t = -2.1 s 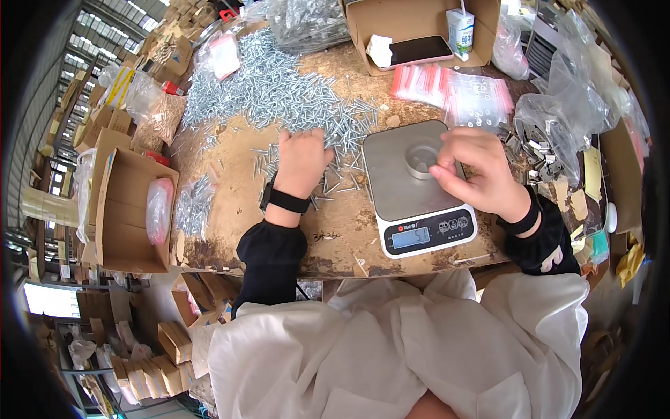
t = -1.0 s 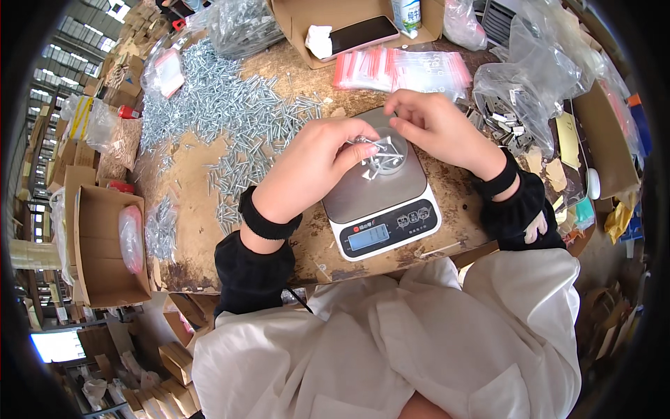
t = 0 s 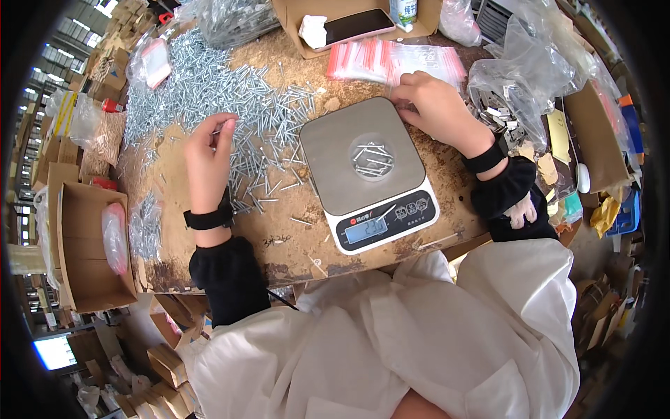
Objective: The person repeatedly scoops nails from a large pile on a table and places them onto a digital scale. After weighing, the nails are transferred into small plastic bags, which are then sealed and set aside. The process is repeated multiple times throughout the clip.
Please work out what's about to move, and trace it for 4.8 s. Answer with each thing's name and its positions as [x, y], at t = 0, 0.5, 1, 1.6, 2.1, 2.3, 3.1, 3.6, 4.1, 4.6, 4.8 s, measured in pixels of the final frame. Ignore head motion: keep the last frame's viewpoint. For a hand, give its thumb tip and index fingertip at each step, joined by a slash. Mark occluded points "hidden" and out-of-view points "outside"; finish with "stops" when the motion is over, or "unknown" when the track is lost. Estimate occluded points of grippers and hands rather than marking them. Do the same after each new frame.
small flat metal plates: hidden hidden hidden hidden hidden hidden [499, 148] [503, 150] [511, 160] [368, 161] [362, 164]
single silver nail: [403, 106] [380, 123] hidden hidden hidden hidden hidden hidden hidden hidden hidden
left hand: [230, 122]/[232, 120] [231, 119]/[234, 117] [359, 146]/[360, 111] [287, 229]/[279, 215] [320, 251]/[295, 215] [332, 259]/[307, 219] [265, 117]/[252, 121] [284, 130]/[276, 134] stops
right hand: [402, 106]/[396, 101] [394, 114]/[392, 104] [425, 216]/[431, 210] [409, 221]/[404, 200] [348, 263]/[330, 241] [404, 252]/[393, 242] [499, 155]/[506, 144] [499, 148]/[502, 144] [496, 151]/[500, 145] [388, 147]/[382, 139] [403, 96]/[406, 88]

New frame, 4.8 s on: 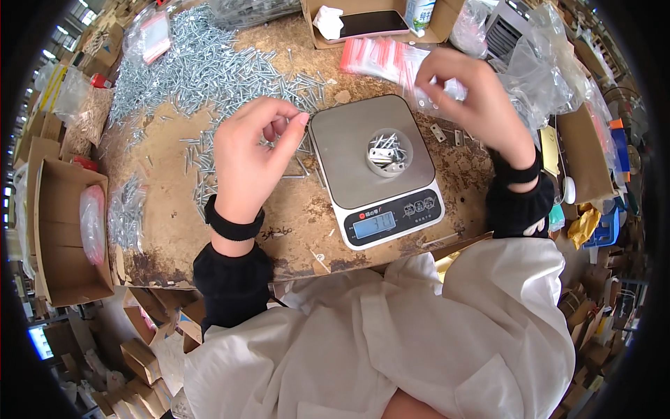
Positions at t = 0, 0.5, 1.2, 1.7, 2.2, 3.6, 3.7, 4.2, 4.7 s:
small clear plastic cup: [388, 153] [388, 153] [388, 153] [388, 153] [388, 153] [409, 173] [410, 168] [422, 144] [408, 114]
bunch of silver nails: [387, 152] [387, 152] [387, 152] [387, 152] [387, 152] [380, 181] [378, 179] [378, 174] [367, 179]
small clear zip bag: hidden [430, 77] [373, 147] [376, 237] [391, 227] [375, 189] [373, 187] [377, 179] [369, 182]
left hand: [303, 119]/[292, 119] [302, 119]/[292, 117] [362, 178]/[362, 163] [384, 221]/[362, 213] [368, 201]/[356, 205] [408, 213]/[406, 157] [405, 210]/[401, 157] [402, 203]/[395, 162] [393, 204]/[390, 166]
right hand: [422, 97]/[425, 90] [427, 87]/[436, 84] [398, 185]/[384, 171] [380, 219]/[394, 198] [400, 216]/[415, 205] [393, 219]/[372, 116] [402, 207]/[374, 115] [428, 154]/[376, 117] [411, 130]/[389, 87]

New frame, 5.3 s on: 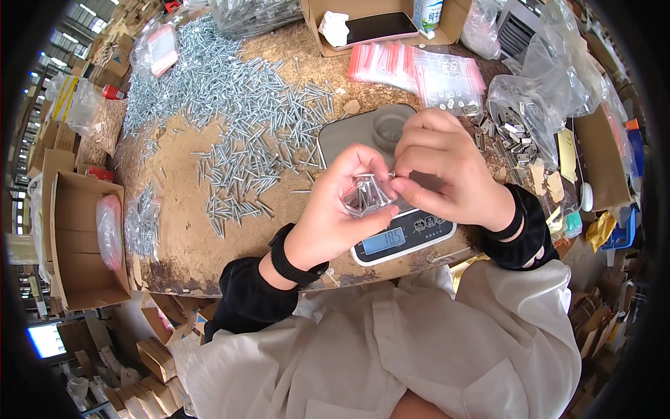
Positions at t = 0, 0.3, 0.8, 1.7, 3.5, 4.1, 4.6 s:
bunch of silver nails: [367, 195] [369, 194] [364, 201] [365, 208] [198, 168] hidden hidden
small clear zip bag: [368, 197] [369, 197] [363, 204] [366, 207] [176, 159] hidden hidden
left hand: [395, 213]/[385, 173] [395, 213]/[384, 149] [393, 216]/[379, 125] [399, 215]/[374, 117] [142, 177]/[151, 169] [262, 137]/[247, 112] [283, 133]/[275, 116]
right hand: [397, 186]/[414, 175] [397, 183]/[402, 169] [394, 206]/[388, 191] [397, 208]/[394, 193] [429, 172]/[437, 174] [411, 162]/[422, 163] [408, 170]/[418, 168]

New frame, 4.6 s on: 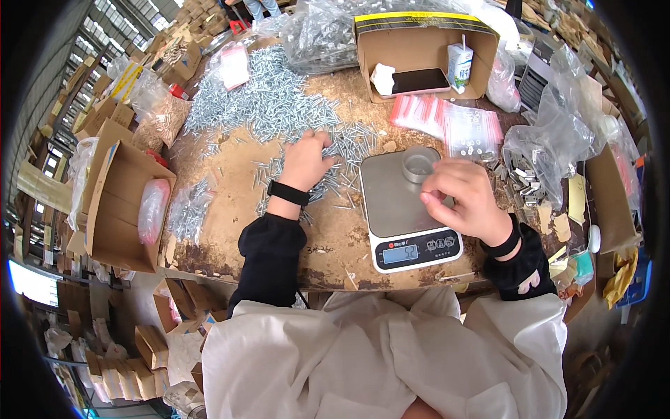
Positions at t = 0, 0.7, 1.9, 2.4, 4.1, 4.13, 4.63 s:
small clear plastic cup: [420, 166] [420, 166] [415, 200] [404, 198] stops
bunch of silver nails: [323, 144] [328, 151] [406, 200] [401, 195] stops
left hand: [331, 161]/[326, 146] [329, 158]/[327, 145] [401, 211]/[406, 197] [359, 163]/[347, 161] [393, 173]/[395, 166] [401, 179]/[403, 172] [389, 183]/[389, 170]
right hand: [424, 195]/[432, 194] [425, 192]/[432, 191] [407, 220]/[394, 158] [413, 214]/[407, 146] [439, 172]/[432, 152] stops

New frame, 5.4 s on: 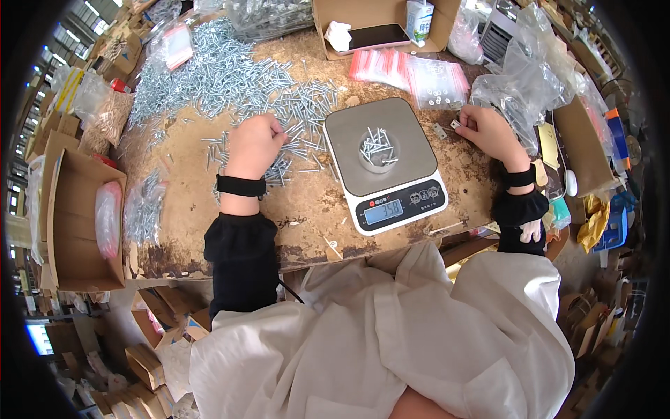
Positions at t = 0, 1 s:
small flat metal plates: [456, 126] [441, 128]
right hand: [458, 128]/[468, 125] [435, 134]/[447, 122]

